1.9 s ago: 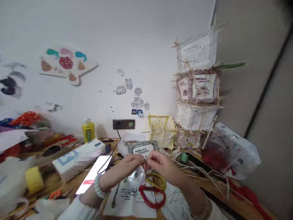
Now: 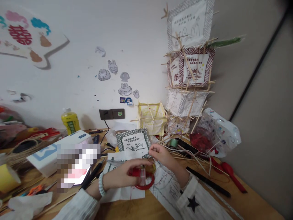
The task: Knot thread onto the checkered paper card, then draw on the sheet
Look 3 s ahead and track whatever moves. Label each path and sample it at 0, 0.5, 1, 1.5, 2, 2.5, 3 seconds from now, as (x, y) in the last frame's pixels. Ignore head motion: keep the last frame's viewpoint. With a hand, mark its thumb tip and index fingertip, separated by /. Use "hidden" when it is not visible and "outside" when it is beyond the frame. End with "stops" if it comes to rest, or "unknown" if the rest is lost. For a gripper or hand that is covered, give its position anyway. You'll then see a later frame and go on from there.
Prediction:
clear spool of red thread: (140, 174) (120, 161) (113, 161) (106, 158) (101, 164) (97, 169) hidden
scissors with red and yellow handles: (145, 182) (133, 175) (132, 177) (133, 171) (145, 166) (145, 165) (142, 168)
left hand: (140, 182)/(153, 165) (126, 165)/(133, 146) (115, 166)/(126, 143) (111, 164)/(122, 141) (104, 173)/(120, 146) (100, 178)/(121, 147) unknown
right hand: (149, 152)/(150, 155) (140, 173)/(136, 170) (135, 178)/(133, 167) (137, 173)/(133, 162) (157, 176)/(147, 163) (159, 178)/(148, 162) (155, 182)/(146, 165)

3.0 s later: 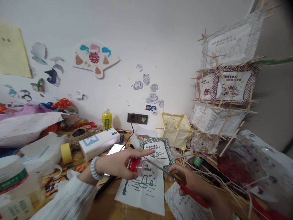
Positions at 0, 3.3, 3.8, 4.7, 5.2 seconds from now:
clear spool of red thread: hidden hidden hidden (142, 183) (122, 126)
scissors with red and yellow handles: (174, 176) (216, 164) (189, 177) (183, 174) (183, 174)
length of thin red thread: hidden hidden hidden (164, 166) (154, 157)
right hand: (179, 197)/(169, 175) (226, 168)/(204, 164) (186, 185)/(181, 172) (164, 171)/(160, 177) (169, 162)/(165, 172)

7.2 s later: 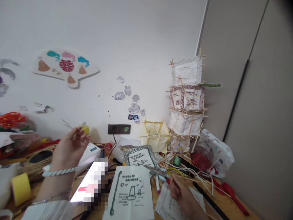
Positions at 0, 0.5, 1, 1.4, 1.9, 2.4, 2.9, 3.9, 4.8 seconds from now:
length of thin red thread: (119, 160) (102, 163) (140, 152) (153, 144) (149, 141) (150, 140) (150, 140) (153, 142) (152, 144)
left hand: (78, 129)/(78, 128) (89, 126)/(90, 125) (122, 136)/(125, 141) (150, 148)/(152, 155) (149, 140)/(150, 146) (152, 142)/(151, 150) (151, 142)/(151, 152) (154, 144)/(152, 153) (155, 144)/(151, 152)
right hand: (173, 174)/(174, 183) (174, 175)/(177, 180) (163, 157)/(161, 156) (158, 134)/(153, 136) (153, 138)/(150, 142) (152, 140)/(150, 141) (152, 141)/(148, 142) (154, 142)/(153, 143) (153, 144)/(150, 142)

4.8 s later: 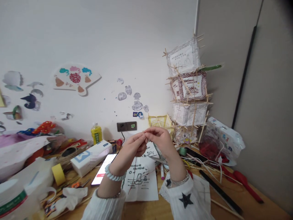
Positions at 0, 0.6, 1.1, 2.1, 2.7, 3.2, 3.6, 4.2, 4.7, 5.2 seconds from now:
length of thin red thread: (145, 134) (151, 132) (156, 133) (145, 135) (144, 140) (146, 133) (146, 133) (147, 133) (146, 134) (145, 137)
left hand: (147, 135)/(145, 142) (142, 137)/(139, 145) (119, 139)/(116, 146) (145, 132)/(147, 137) (145, 141)/(142, 149) (145, 136)/(147, 141) (146, 136)/(148, 136) (146, 136)/(149, 134) (144, 135)/(146, 136) (144, 136)/(145, 139)
right hand: (146, 134)/(144, 133) (167, 121)/(167, 123) (214, 127)/(210, 130) (145, 138)/(145, 140) (144, 139)/(145, 141) (149, 132)/(147, 133) (147, 133)/(145, 135) (148, 134)/(144, 136) (147, 134)/(145, 136) (147, 136)/(146, 141)

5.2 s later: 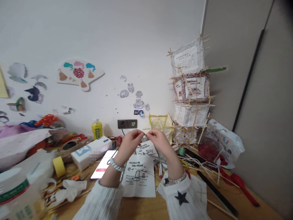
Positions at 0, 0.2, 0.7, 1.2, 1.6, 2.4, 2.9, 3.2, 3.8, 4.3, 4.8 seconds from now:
length of thin red thread: (145, 134) (145, 135) (145, 136) (145, 133) (146, 131) (146, 132) (144, 132) (142, 132) (140, 133) (134, 135) (140, 132)
left hand: (144, 134)/(145, 137) (144, 134)/(145, 137) (145, 134)/(145, 138) (144, 134)/(145, 136) (144, 134)/(146, 133) (145, 134)/(146, 135) (142, 131)/(142, 134) (139, 129)/(139, 133) (136, 127)/(134, 131) (129, 126)/(127, 130) (132, 126)/(134, 126)
right hand: (147, 134)/(147, 139) (146, 135)/(146, 140) (144, 138)/(145, 143) (145, 135)/(147, 138) (147, 131)/(148, 136) (146, 132)/(146, 135) (147, 131)/(146, 134) (146, 132)/(146, 135) (144, 136)/(144, 139) (137, 139)/(138, 141) (143, 135)/(144, 138)

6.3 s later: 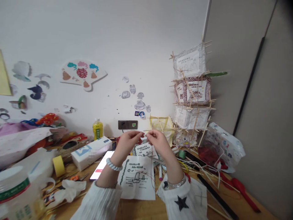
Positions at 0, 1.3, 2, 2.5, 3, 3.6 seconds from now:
length of thin red thread: (145, 134) (145, 135) (151, 136) (138, 177) (134, 163) (132, 161)
left hand: (144, 133)/(145, 136) (146, 134)/(146, 137) (116, 127)/(116, 128) (136, 132)/(134, 136) (138, 130)/(136, 133) (136, 129)/(136, 133)
right hand: (146, 134)/(147, 136) (146, 135)/(146, 140) (194, 127)/(195, 133) (154, 134)/(157, 140) (137, 147)/(135, 153) (137, 142)/(136, 139)

